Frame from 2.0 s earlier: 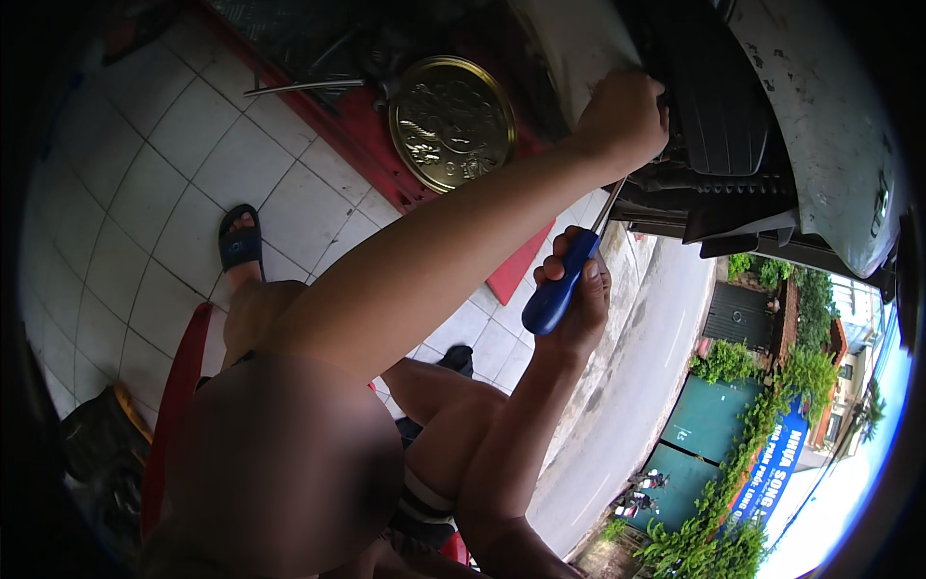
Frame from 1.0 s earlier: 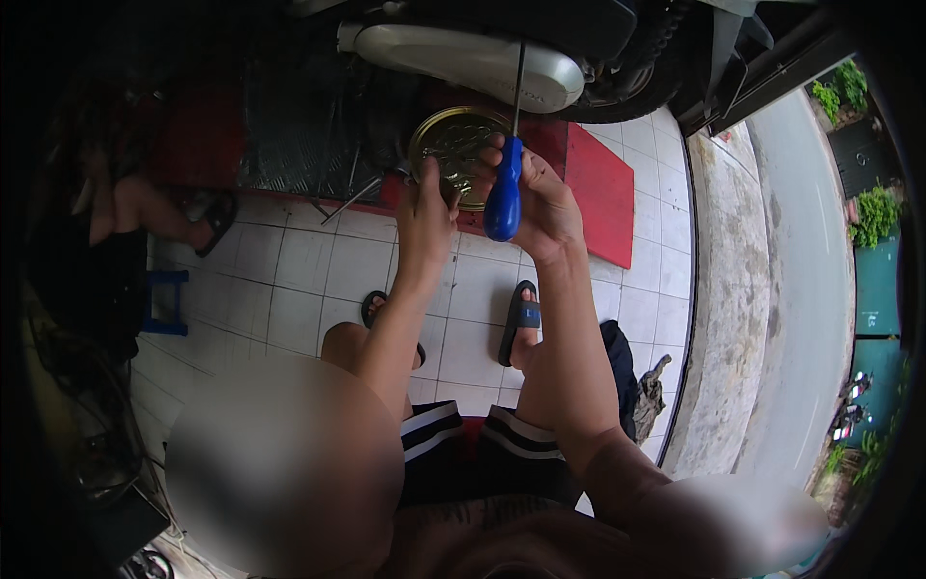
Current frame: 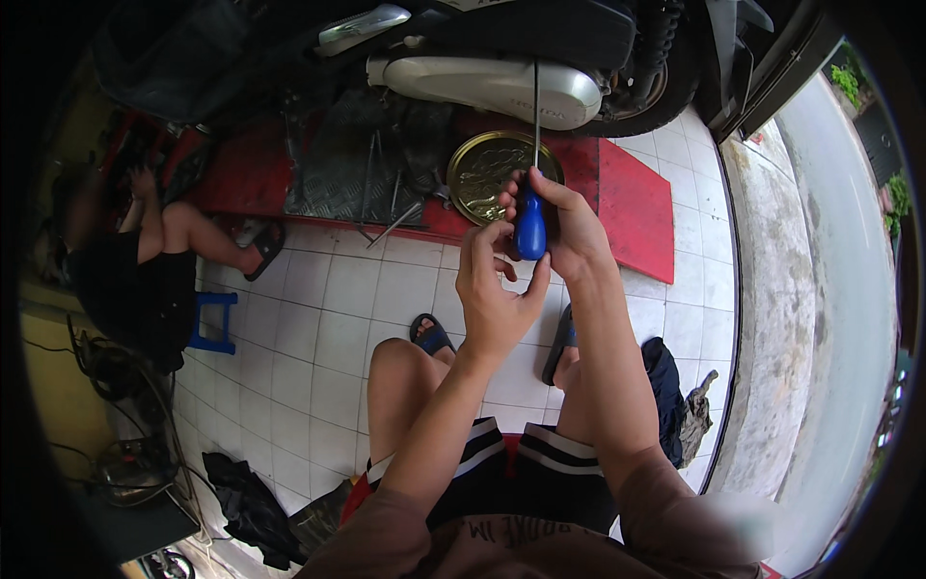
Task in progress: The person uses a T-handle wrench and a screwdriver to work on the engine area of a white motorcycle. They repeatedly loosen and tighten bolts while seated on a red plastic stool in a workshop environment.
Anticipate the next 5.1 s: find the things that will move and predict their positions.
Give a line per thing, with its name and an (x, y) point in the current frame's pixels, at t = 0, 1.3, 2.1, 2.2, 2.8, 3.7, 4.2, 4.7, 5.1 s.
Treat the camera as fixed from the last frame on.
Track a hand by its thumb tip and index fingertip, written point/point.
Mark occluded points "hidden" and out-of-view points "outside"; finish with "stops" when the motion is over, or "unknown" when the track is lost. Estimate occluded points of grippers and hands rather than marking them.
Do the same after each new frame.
blue-handled screwdriver: (534, 177) (527, 164) (522, 162) (522, 161) (511, 161) (517, 162) (517, 162) (524, 160) (518, 157)
left hand: (540, 256)/(515, 224) (502, 230)/(535, 242) (533, 235)/(517, 237) (529, 234)/(523, 241) (517, 230)/(504, 243) (522, 233)/(496, 212) (514, 226)/(516, 237) (495, 213)/(562, 254) (486, 211)/(541, 233)
right hand: (533, 167)/(513, 176) (542, 164)/(514, 157) (537, 169)/(512, 165) (540, 168)/(511, 163) (530, 171)/(509, 183) (533, 169)/(511, 173) (533, 162)/(513, 170) (554, 159)/(518, 162) (540, 160)/(510, 167)

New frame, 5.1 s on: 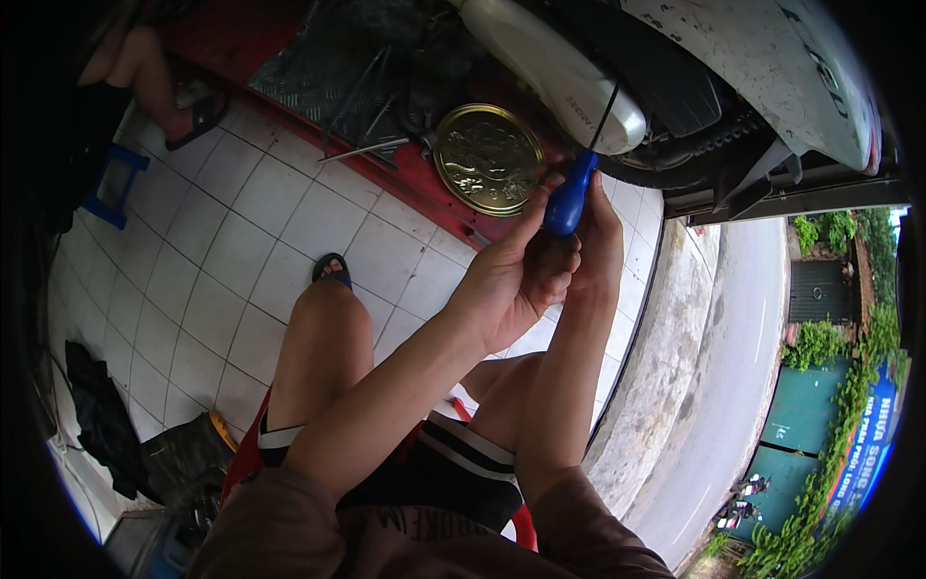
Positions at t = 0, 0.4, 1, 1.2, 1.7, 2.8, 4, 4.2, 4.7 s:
blue-handled screwdriver: (586, 161) (589, 173) (597, 172) (587, 164) (590, 169) (606, 164) (593, 166) stops
left hand: (534, 194)/(576, 243) (554, 257)/(553, 235) (548, 213)/(601, 268) (546, 206)/(588, 252) (575, 246)/(551, 241) (592, 242)/(578, 206) (585, 240)/(558, 237) (600, 229)/(571, 240) (564, 199)/(600, 244)
right hand: (597, 174)/(559, 162) (573, 177)/(561, 188) (614, 184)/(579, 176) (606, 176)/(571, 177) (597, 176)/(575, 185) (628, 185)/(597, 169) (602, 173)/(580, 181) (615, 169)/(582, 180) (620, 175)/(588, 174)

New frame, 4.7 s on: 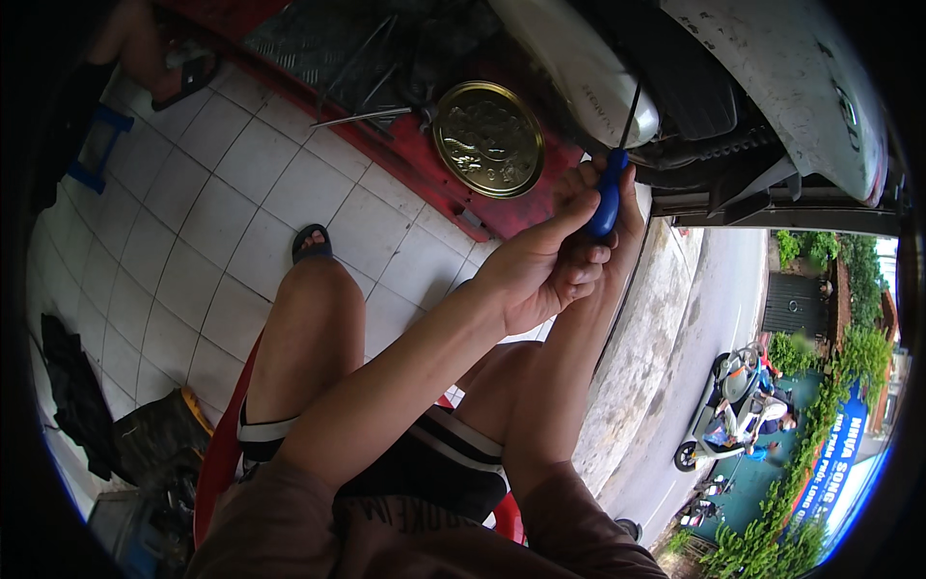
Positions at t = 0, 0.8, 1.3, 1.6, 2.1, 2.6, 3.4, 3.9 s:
blue-handled screwdriver: (618, 159) (575, 199) (571, 229) (574, 229) (570, 206) (555, 196) stops
small metal screw: hidden hidden hidden hidden (471, 161) (498, 110) (505, 115) (502, 122)
left hand: (584, 187)/(614, 238) (539, 287)/(512, 283) (487, 158)/(491, 140) (474, 144)/(473, 139) (470, 167)/(476, 163) (490, 108)/(495, 108) (503, 110)/(501, 112) (503, 116)/(501, 119)
right hand: (638, 169)/(605, 164) (562, 222)/(547, 232) (574, 255)/(569, 260) (577, 259)/(573, 259) (582, 241)/(577, 243) (571, 227)/(572, 237) stops

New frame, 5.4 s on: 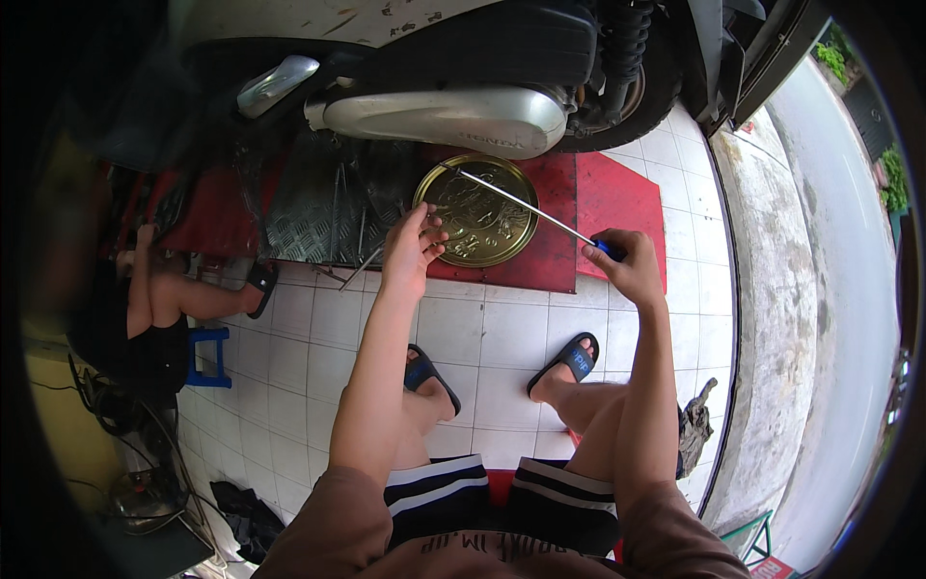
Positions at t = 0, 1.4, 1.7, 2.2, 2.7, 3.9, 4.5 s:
blue-handled screwdriver: (556, 223) (630, 193) (628, 188) (643, 181) (627, 164) (632, 168) (620, 165)
small metal screw: (457, 171) (590, 13) (590, 7) outside hidden hidden hidden
left hand: (422, 205)/(433, 209) (476, 213)/(485, 219) (473, 211)/(482, 216) (470, 209)/(479, 216) (538, 300)/(561, 331) (607, 316)/(578, 275) (600, 288)/(568, 279)
right hand: (586, 248)/(596, 248) (627, 243)/(615, 229) (626, 233)/(611, 221) (651, 215)/(627, 212) (657, 179)/(604, 157) (628, 189)/(558, 161) (604, 167)/(538, 165)

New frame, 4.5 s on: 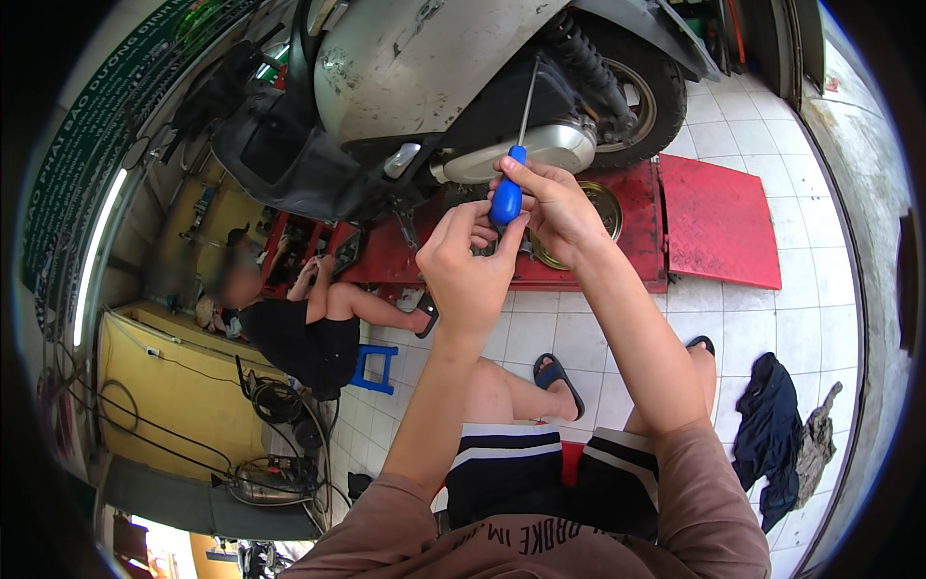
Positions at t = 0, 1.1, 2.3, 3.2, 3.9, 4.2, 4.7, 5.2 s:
blue-handled screwdriver: (518, 152) (503, 144) (506, 148) (524, 136) (512, 134) (530, 133) (524, 132) (503, 136)
left hand: (516, 212)/(493, 209) (462, 190)/(513, 203) (484, 197)/(520, 223) (488, 192)/(545, 198) (502, 172)/(514, 188) (540, 193)/(517, 173) (489, 172)/(543, 184) (494, 200)/(482, 168)
right hand: (512, 157)/(497, 169) (510, 154)/(486, 162) (513, 151)/(483, 157) (537, 132)/(507, 137) (530, 137)/(513, 151) (543, 127)/(527, 144) (539, 133)/(513, 141) (513, 145)/(508, 167)

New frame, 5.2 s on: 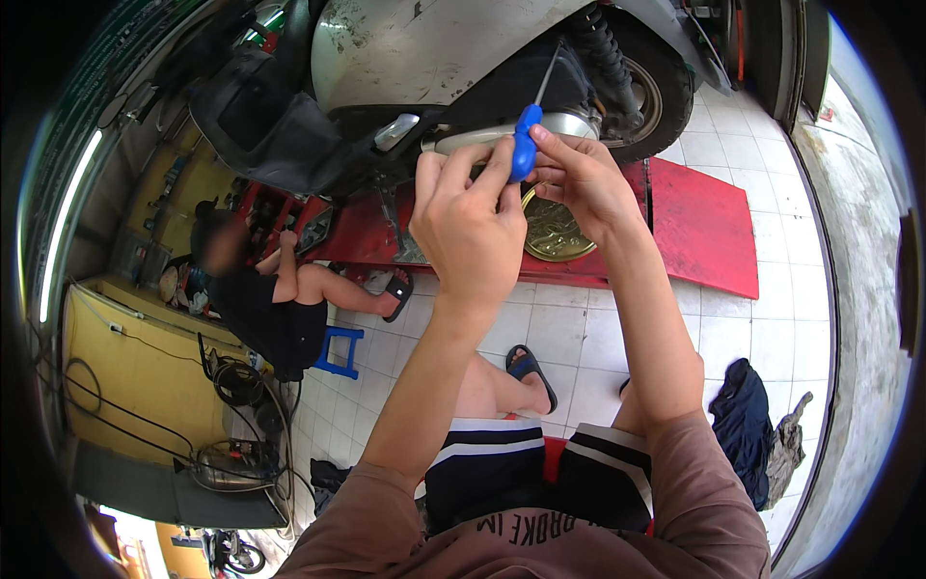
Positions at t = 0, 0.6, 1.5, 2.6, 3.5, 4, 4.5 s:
blue-handled screwdriver: (532, 113) (547, 118) (551, 112) (524, 113) (547, 116) stops
left hand: (515, 180)/(510, 143) (508, 166)/(566, 184) (531, 184)/(540, 138) (527, 153)/(530, 167) (524, 160)/(584, 181) (541, 148)/(575, 174) (568, 175)/(556, 186)
right hand: (540, 124)/(527, 147) (555, 126)/(525, 137) (560, 112)/(537, 134) (547, 123)/(524, 142) (560, 116)/(540, 141) (570, 121)/(536, 128) (565, 121)/(535, 131)

